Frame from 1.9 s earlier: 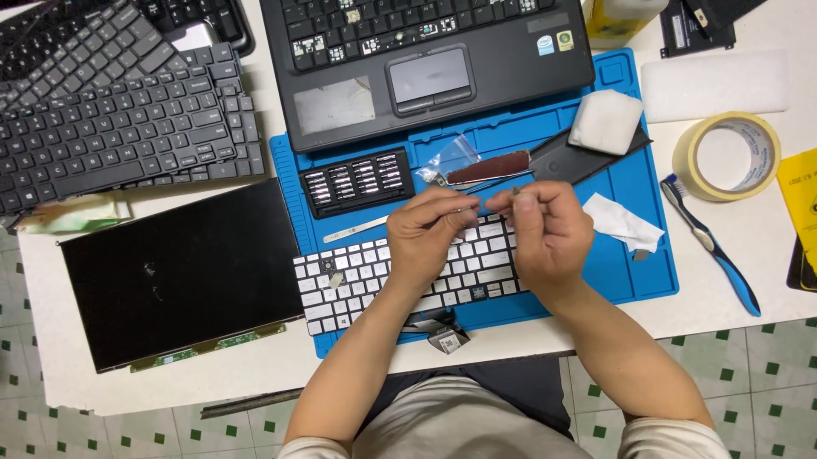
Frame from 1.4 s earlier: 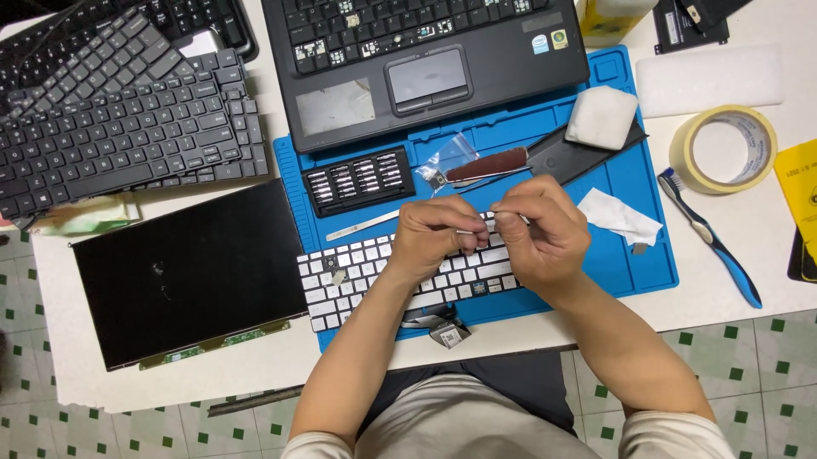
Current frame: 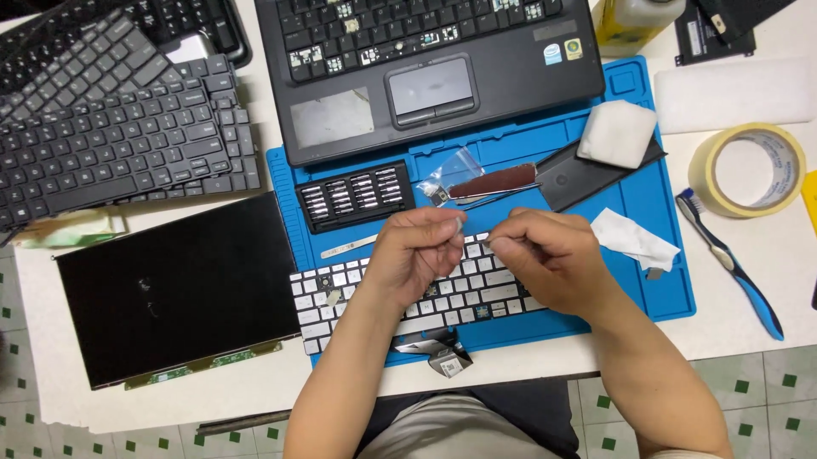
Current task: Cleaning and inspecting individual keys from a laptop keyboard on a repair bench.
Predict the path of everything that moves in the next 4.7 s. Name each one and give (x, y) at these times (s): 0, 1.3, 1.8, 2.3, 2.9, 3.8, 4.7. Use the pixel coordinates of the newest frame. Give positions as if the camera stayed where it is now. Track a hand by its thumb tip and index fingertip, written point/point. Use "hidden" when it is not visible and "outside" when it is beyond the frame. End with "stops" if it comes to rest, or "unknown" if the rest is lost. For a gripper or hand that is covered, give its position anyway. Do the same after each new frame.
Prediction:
right hand: (494, 233)/(487, 248) (492, 234)/(481, 246) (485, 241)/(476, 252) (484, 242)/(476, 253) (480, 247)/(473, 257) (481, 246)/(472, 257) (489, 241)/(481, 252)

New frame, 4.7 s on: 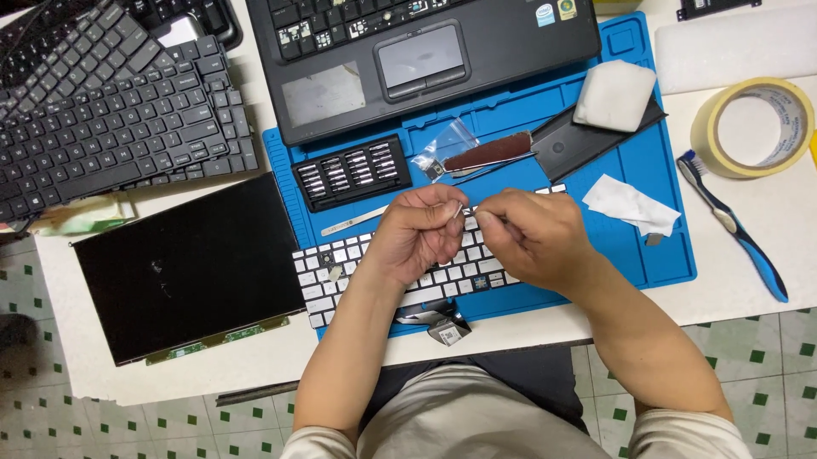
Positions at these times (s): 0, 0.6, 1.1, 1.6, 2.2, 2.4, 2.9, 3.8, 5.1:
right hand: (482, 209)/(475, 221) (480, 212)/(474, 226) (480, 211)/(471, 223) (481, 207)/(472, 219) (478, 208)/(471, 222) (479, 208)/(474, 220) (476, 212)/(470, 224) (475, 214)/(470, 224) (470, 222)/(466, 230)

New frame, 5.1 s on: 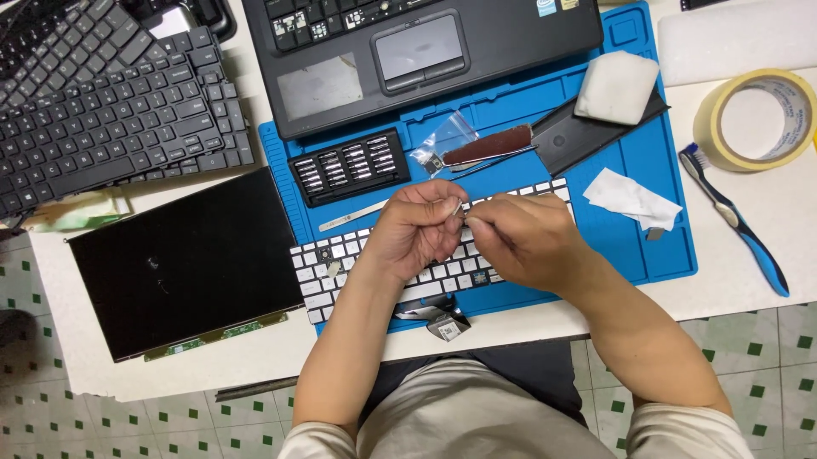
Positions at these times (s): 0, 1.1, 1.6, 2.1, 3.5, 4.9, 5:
small silver keycap: (457, 207) (457, 207) (457, 207) (457, 206) (455, 205) (444, 257) (449, 265)
small metal scalpel blade: (465, 215) (463, 216) (468, 207) (468, 201) hidden (609, 161) (609, 161)
left hand: (452, 201)/(462, 194) (452, 202)/(462, 195) (452, 201)/(461, 194) (453, 200)/(461, 195) (452, 200)/(462, 195) (438, 256)/(445, 248) (442, 266)/(448, 260)
right hand: (470, 216)/(466, 225) (468, 218)/(464, 227) (472, 213)/(477, 218) (473, 215)/(476, 211) (476, 201)/(483, 207) (643, 156)/(644, 144) (661, 176)/(670, 166)

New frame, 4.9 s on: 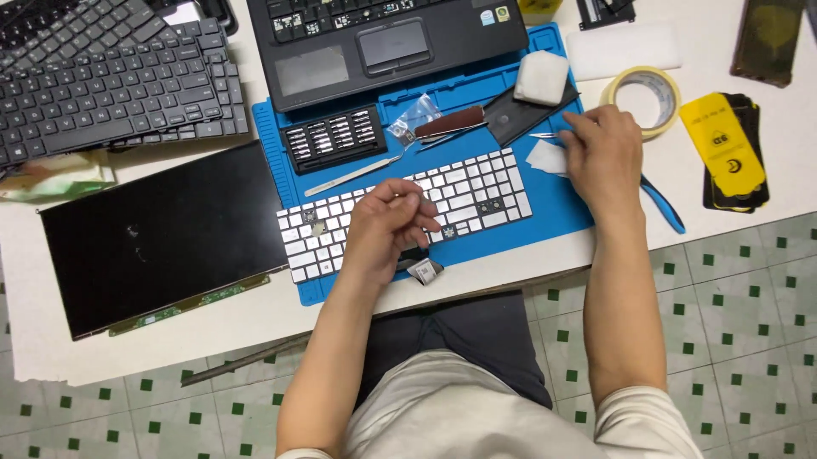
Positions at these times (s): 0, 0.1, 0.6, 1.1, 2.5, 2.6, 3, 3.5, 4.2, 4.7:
small silver keycap: (420, 199) (425, 205) (452, 191) (459, 168) (496, 216) (496, 216) (509, 242) (507, 248) (502, 237) (497, 201)
blue and black toothbrush: (646, 187) (646, 183) (635, 163) (511, 192) (644, 178) stops
left hand: (415, 198)/(421, 192) (419, 206)/(423, 201) (451, 191)/(457, 186) (461, 161)/(470, 155) (486, 212)/(506, 225) (487, 213)/(505, 225) (509, 240)/(513, 256) (501, 245)/(506, 247) (492, 233)/(501, 239) (497, 255)/(505, 228)
right hand: (565, 129)/(565, 119) (580, 144)/(585, 136) (638, 165)/(635, 154) (517, 177)/(506, 181) (503, 216)/(501, 206) (504, 212)/(497, 207) (509, 251)/(507, 239) (515, 252)/(508, 250) (506, 243)/(506, 237) (502, 204)/(497, 195)

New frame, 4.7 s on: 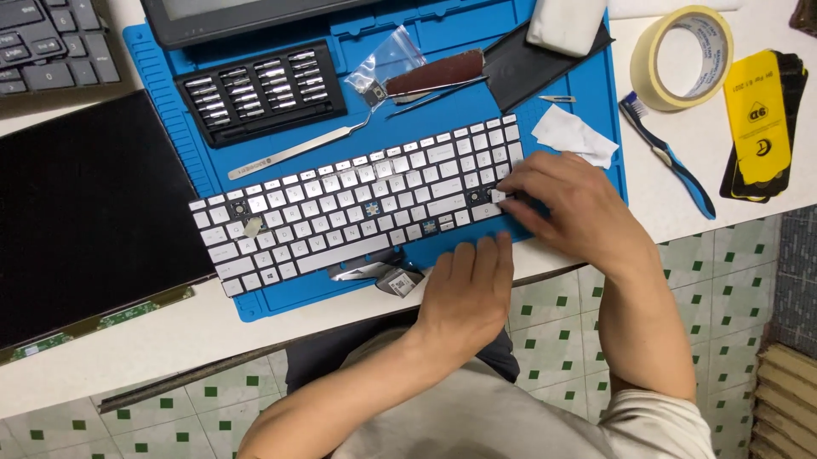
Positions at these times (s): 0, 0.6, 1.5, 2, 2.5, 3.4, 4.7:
left hand: (494, 271)/(507, 236) (473, 245)/(489, 203) (474, 250)/(489, 203) (472, 249)/(489, 201) (471, 249)/(488, 202) (473, 247)/(489, 198) (482, 243)/(490, 203)
right hand: (502, 200)/(499, 190) (505, 197)/(493, 188) (508, 199)/(499, 195) (515, 198)/(496, 198) (535, 197)/(497, 200) (522, 207)/(497, 197) (498, 192)/(495, 188)

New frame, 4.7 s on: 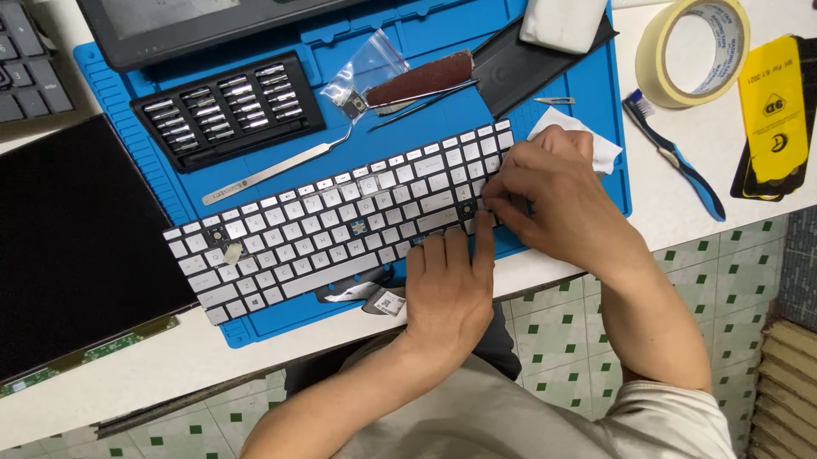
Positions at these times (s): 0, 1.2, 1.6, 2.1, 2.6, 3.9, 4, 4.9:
blue and black toothbrush: (674, 156) (674, 156) (674, 156) (674, 156) (679, 158) (574, 240) (546, 256) (666, 218)
left hand: (477, 257)/(484, 217) (478, 254)/(483, 213) (475, 252)/(484, 207) (481, 257)/(485, 203) (474, 250)/(478, 202) (485, 275)/(488, 247) (488, 274)/(488, 246) (582, 185)/(599, 183)
right hand: (492, 203)/(489, 200) (525, 218)/(496, 207) (526, 210)/(490, 207) (573, 219)/(531, 205) (699, 214)/(681, 186) (583, 250)/(574, 243) (558, 262)/(548, 258) (680, 234)/(674, 224)

